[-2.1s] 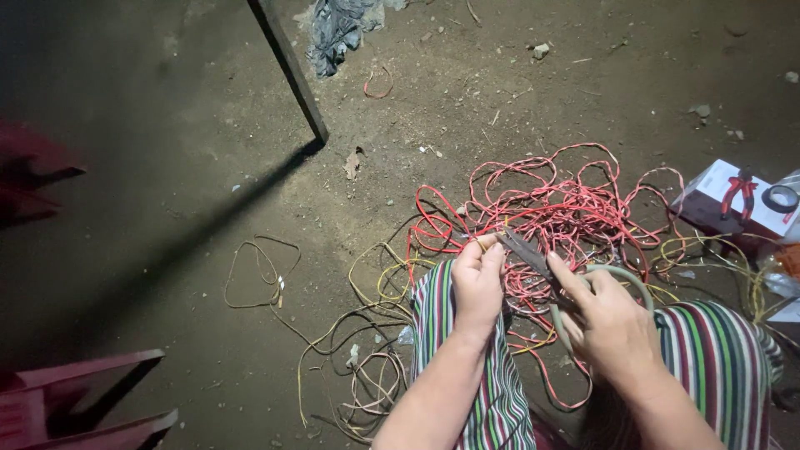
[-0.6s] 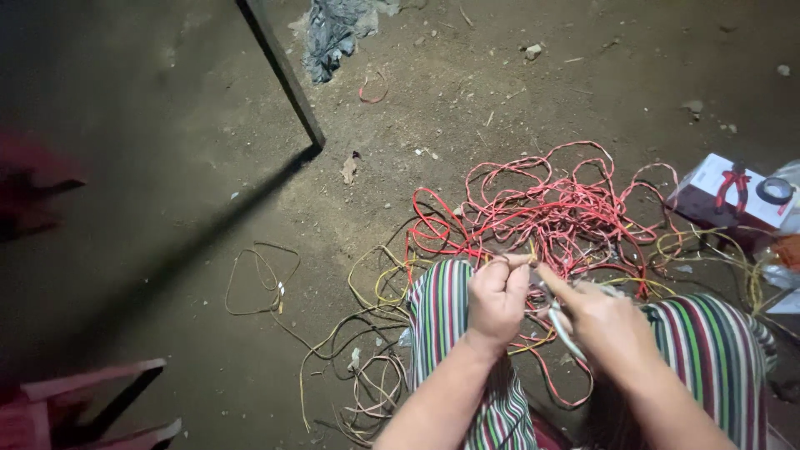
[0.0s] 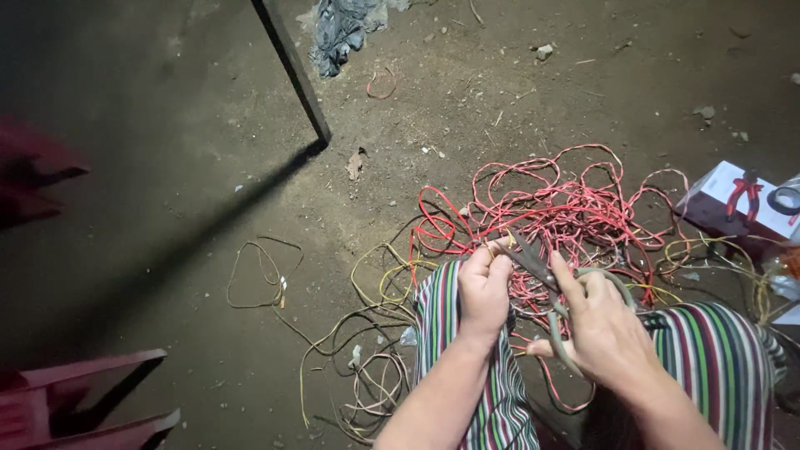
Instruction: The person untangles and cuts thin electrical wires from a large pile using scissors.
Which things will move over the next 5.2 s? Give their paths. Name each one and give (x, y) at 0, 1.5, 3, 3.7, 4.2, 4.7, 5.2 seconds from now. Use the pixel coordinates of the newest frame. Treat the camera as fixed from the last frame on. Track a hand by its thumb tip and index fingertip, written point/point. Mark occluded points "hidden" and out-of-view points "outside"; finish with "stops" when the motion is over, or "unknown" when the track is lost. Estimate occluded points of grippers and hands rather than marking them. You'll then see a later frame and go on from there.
thin yellow wire: (502, 245) (508, 252) (510, 255) stops
left hand: (504, 261)/(513, 242) (526, 268)/(522, 249) (527, 265)/(525, 257) (526, 266)/(520, 276) (528, 266)/(520, 241) (525, 264)/(518, 265) (525, 265)/(517, 276)
right hand: (534, 352)/(558, 254) (530, 333)/(558, 256) (531, 321)/(560, 254) stops

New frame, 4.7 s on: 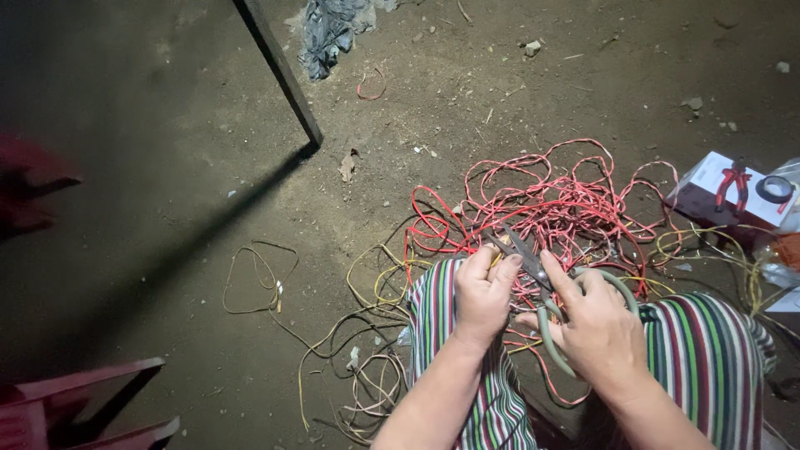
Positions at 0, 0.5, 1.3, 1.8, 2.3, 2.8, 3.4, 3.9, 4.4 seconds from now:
scissors with gray-green handles: (548, 283) (548, 284) (548, 284) (547, 284) (547, 286) (547, 286) (550, 291) (562, 291) (555, 286)
left hand: (516, 261)/(508, 263) (516, 263)/(508, 274) (518, 262)/(506, 270) (518, 261)/(510, 264) (516, 262)/(504, 273) (516, 263)/(504, 274) (519, 269)/(510, 261) (505, 265)/(512, 250) (500, 260)/(499, 258)
right hand: (525, 319)/(549, 255) (528, 319)/(548, 256) (525, 319)/(549, 256) (527, 320)/(548, 256) (525, 317)/(549, 255) (533, 312)/(550, 255) (538, 314)/(544, 263) (530, 338)/(561, 245) (534, 318)/(554, 256)

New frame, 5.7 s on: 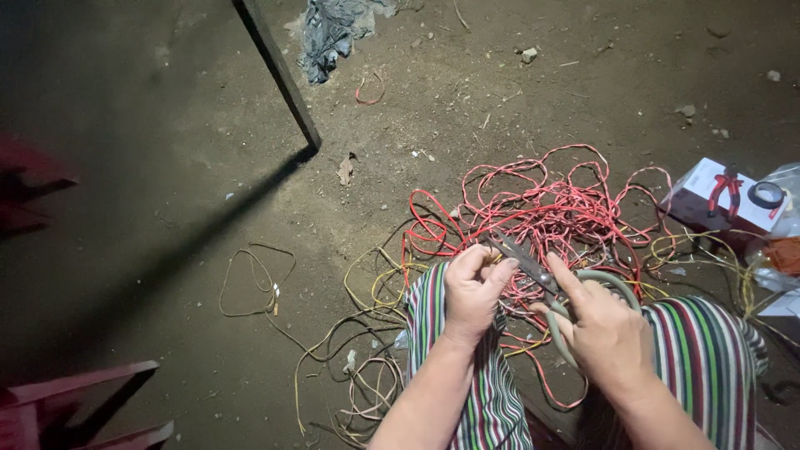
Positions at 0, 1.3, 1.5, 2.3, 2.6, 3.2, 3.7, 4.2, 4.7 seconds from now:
scissors with gray-green handles: (552, 286) (582, 288) (548, 289) (552, 285) (552, 289) (580, 306) (592, 292) (572, 284) (596, 235)
thin yellow wire: (492, 255) (486, 241) (483, 241) (491, 247) (490, 249) (489, 244) (487, 289) (491, 287) (509, 301)
left hand: (512, 267)/(506, 260) (485, 256)/(494, 238) (483, 252)/(490, 235) (505, 263)/(502, 247) (506, 262)/(504, 249) (491, 255)/(495, 248) (481, 296)/(493, 278) (482, 302)/(498, 287) (508, 315)/(508, 300)
right hand: (539, 309)/(558, 253) (558, 300)/(575, 247) (524, 343)/(560, 251) (531, 314)/(559, 251) (531, 317)/(557, 255) (559, 320)/(563, 262) (590, 298)/(609, 270) (570, 304)/(580, 275) (566, 268)/(566, 225)

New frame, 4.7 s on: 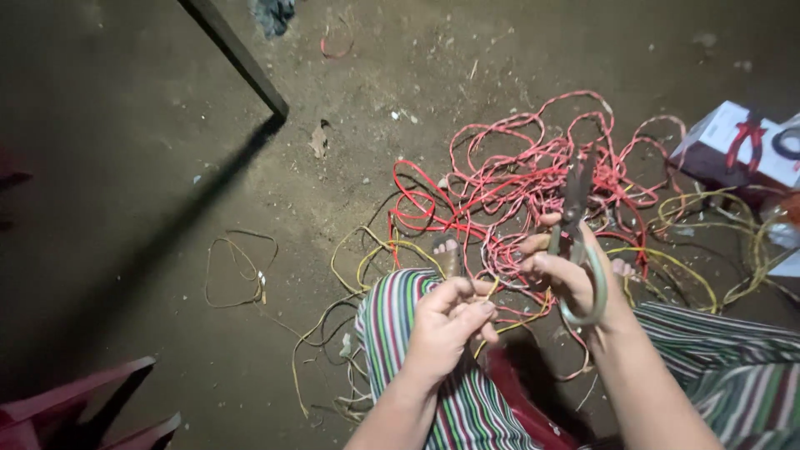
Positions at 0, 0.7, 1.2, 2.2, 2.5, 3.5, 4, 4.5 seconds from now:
scissors with gray-green handles: (571, 231) (555, 260) (566, 263) (533, 301) (528, 303) (527, 302) (557, 288) (570, 286)
thin yellow wire: (488, 296) (508, 307) (520, 300) (467, 258) (467, 257) (470, 257) (498, 279) (494, 276)
left hand: (486, 309)/(487, 295) (497, 293)/(510, 300) (511, 315)/(529, 319) (464, 266)/(471, 256) (463, 267)/(469, 254) (473, 271)/(469, 263) (491, 289)/(492, 286) (487, 284)/(493, 285)
right hand: (542, 263)/(543, 221) (524, 290)/(530, 248) (532, 303)/(535, 253) (544, 331)/(534, 279) (535, 330)/(528, 281) (531, 328)/(527, 278) (553, 313)/(563, 268) (539, 304)/(555, 266)

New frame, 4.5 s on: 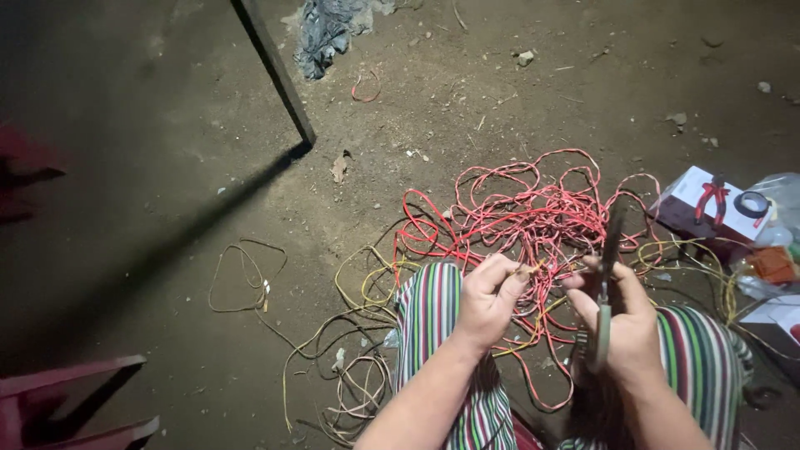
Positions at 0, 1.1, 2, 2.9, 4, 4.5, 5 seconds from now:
scissors with gray-green handles: (605, 283) (614, 273) (651, 271) (601, 305) (572, 294) stops
thin yellow wire: (530, 269) (560, 281) (502, 172) (521, 256) (517, 252) stops
left hand: (523, 276)/(529, 278) (552, 291)/(554, 278) (494, 177)/(500, 181) (516, 258)/(525, 256) (512, 262)/(522, 256) (516, 265)/(521, 254) (520, 264)/(522, 254)
right hand: (572, 300)/(589, 262) (571, 290)/(594, 254) (611, 278)/(638, 247) (591, 323)/(600, 275) (583, 324)/(577, 270) (577, 326)/(575, 271) (570, 325)/(578, 269)

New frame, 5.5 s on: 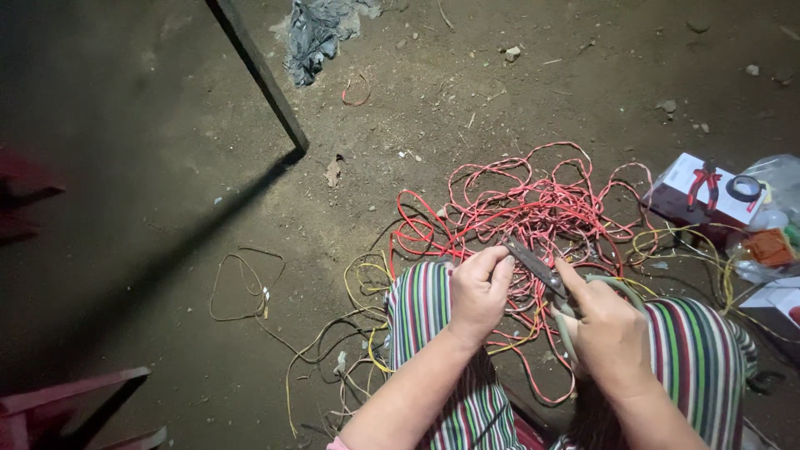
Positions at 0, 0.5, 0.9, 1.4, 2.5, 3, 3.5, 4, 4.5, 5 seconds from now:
scissors with gray-green handles: (560, 289) (562, 298) (583, 298) (590, 281) (560, 285) (561, 286) (565, 278) (568, 292) stops
thin yellow wire: (509, 251) (512, 255) (515, 252) (509, 249) (506, 248) (506, 248) (522, 261) (505, 250) stops
left hand: (506, 263)/(509, 257) (505, 265)/(509, 253) (507, 266)/(517, 254) (507, 263)/(514, 253) (499, 269)/(509, 251) (512, 268)/(515, 255) (519, 272)/(526, 263) (504, 266)/(513, 255) stops
right hand: (559, 313)/(561, 260) (554, 315)/(555, 272) (558, 311)/(569, 272) (558, 317)/(587, 249) (548, 312)/(558, 259) (543, 308)/(559, 254) (547, 301)/(570, 249) (548, 311)/(566, 257) stops

